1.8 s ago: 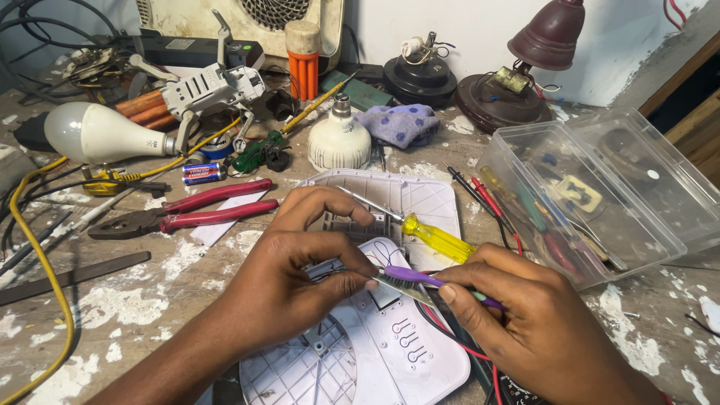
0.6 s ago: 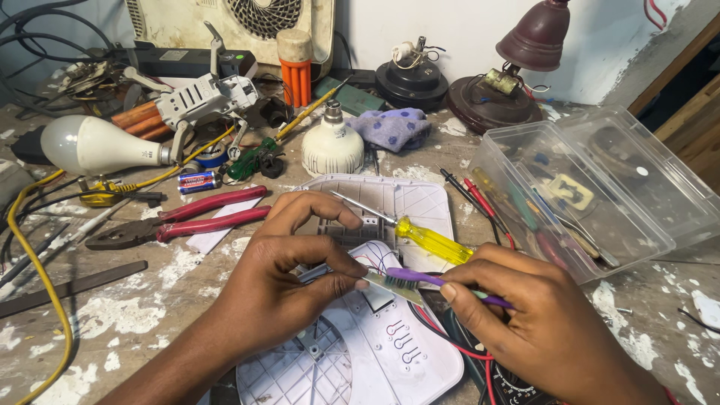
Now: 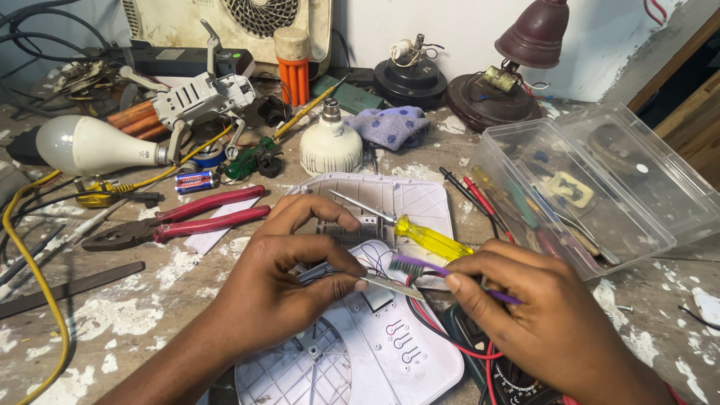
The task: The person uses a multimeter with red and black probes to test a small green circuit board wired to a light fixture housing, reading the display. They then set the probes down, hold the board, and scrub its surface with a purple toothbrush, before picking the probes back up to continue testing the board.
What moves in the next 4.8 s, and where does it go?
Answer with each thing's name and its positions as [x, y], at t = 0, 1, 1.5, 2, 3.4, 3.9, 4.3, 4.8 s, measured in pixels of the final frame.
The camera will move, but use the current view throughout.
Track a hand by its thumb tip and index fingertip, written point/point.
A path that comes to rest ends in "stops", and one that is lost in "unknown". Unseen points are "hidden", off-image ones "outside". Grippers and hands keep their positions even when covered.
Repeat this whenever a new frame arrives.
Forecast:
purple toothbrush: [454, 278] [480, 272] [426, 272] [420, 255] [406, 190] stops
small green circuit board: [393, 286] [384, 270] [379, 263] [379, 260] [383, 265] [383, 272] [397, 274] [408, 274]
left hand: [360, 291]/[354, 283] [356, 274]/[349, 263] [354, 271]/[346, 263] [355, 268]/[345, 261] [353, 269]/[344, 260] [358, 272]/[352, 255] [351, 296]/[354, 251] [357, 290]/[361, 273]
right hand: [453, 289]/[451, 278] [482, 283]/[458, 245] [433, 295]/[404, 257] [434, 271]/[410, 237] [413, 197]/[406, 175] [411, 285]/[402, 284] [421, 277]/[417, 296] [443, 271]/[431, 278]

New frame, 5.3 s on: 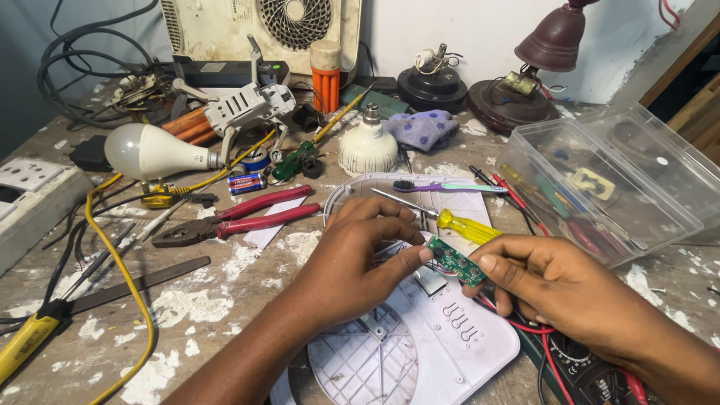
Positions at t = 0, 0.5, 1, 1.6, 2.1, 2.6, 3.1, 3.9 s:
small green circuit board: [456, 261] [447, 267] [442, 279] [443, 275] [445, 275] [443, 273] [436, 272] [427, 263]
red and black multimeter probes: [499, 187] [499, 187] [499, 187] [498, 188] [498, 189] [497, 191] [529, 158] [535, 181]
left hand: [425, 262]/[415, 246] [412, 263]/[404, 259] [407, 271]/[401, 268] [410, 268]/[400, 267] [411, 270]/[401, 269] [409, 268]/[399, 267] [404, 266]/[397, 271] [396, 257]/[389, 269]
right hand: [487, 263]/[474, 280] [551, 233]/[534, 224] [577, 256]/[583, 242] [510, 201]/[516, 193] [506, 207]/[509, 195] [505, 208]/[517, 201] [533, 186]/[553, 178] [530, 191]/[508, 183]

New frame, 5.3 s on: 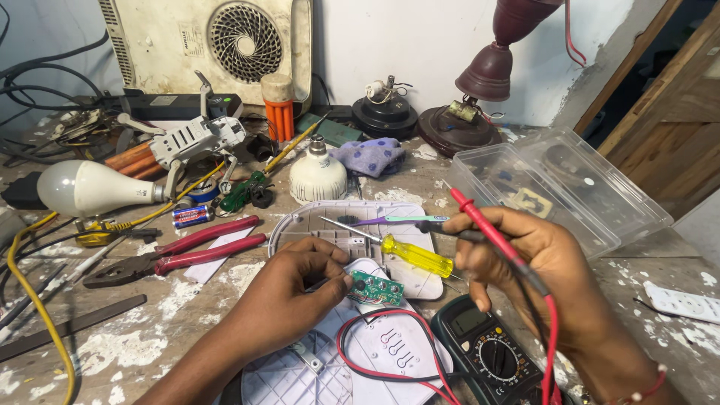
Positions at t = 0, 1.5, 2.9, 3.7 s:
small green circuit board: [376, 289] [386, 300] [391, 282] [387, 270]
red and black multimeter probes: [481, 231] [479, 246] [512, 252] [507, 235]
left hand: [345, 284]/[342, 294] [357, 291]/[349, 289] [368, 270]/[359, 271] [362, 258]/[357, 266]
right hand: [474, 251]/[452, 234] [477, 245]/[458, 260] [514, 249]/[476, 256] [472, 240]/[479, 221]

